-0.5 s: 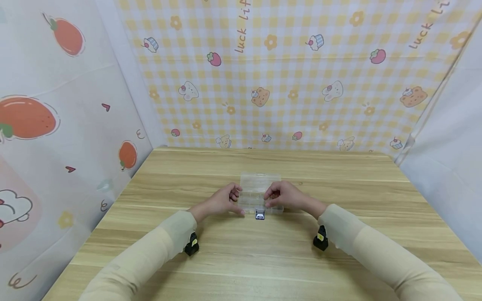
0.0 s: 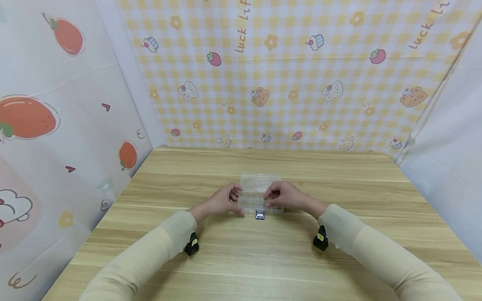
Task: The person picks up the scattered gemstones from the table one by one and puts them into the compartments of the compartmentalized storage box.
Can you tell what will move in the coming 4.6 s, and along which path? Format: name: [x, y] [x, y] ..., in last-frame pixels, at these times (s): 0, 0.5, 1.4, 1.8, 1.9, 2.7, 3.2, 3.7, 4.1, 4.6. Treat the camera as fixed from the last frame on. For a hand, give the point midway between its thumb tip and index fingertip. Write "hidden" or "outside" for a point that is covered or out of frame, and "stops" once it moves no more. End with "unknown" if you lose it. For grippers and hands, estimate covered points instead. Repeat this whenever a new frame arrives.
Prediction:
right hand: [263, 204] [269, 198] [291, 181] [296, 180] [297, 180] [299, 184] stops

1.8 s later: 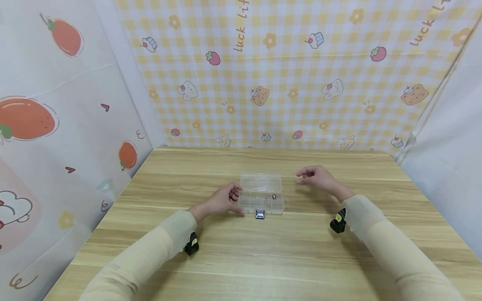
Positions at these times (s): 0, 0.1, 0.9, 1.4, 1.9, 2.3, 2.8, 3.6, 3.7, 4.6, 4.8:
small clear gemstone: [301, 183] [301, 183] [301, 183] [301, 184] [301, 184] [301, 184] [301, 184] [297, 184] [296, 184] [289, 194] [287, 197]
right hand: [296, 179] [297, 179] [299, 184] [298, 183] [299, 184] [299, 184] [299, 184] [296, 184] [296, 184] [288, 196] [285, 198]

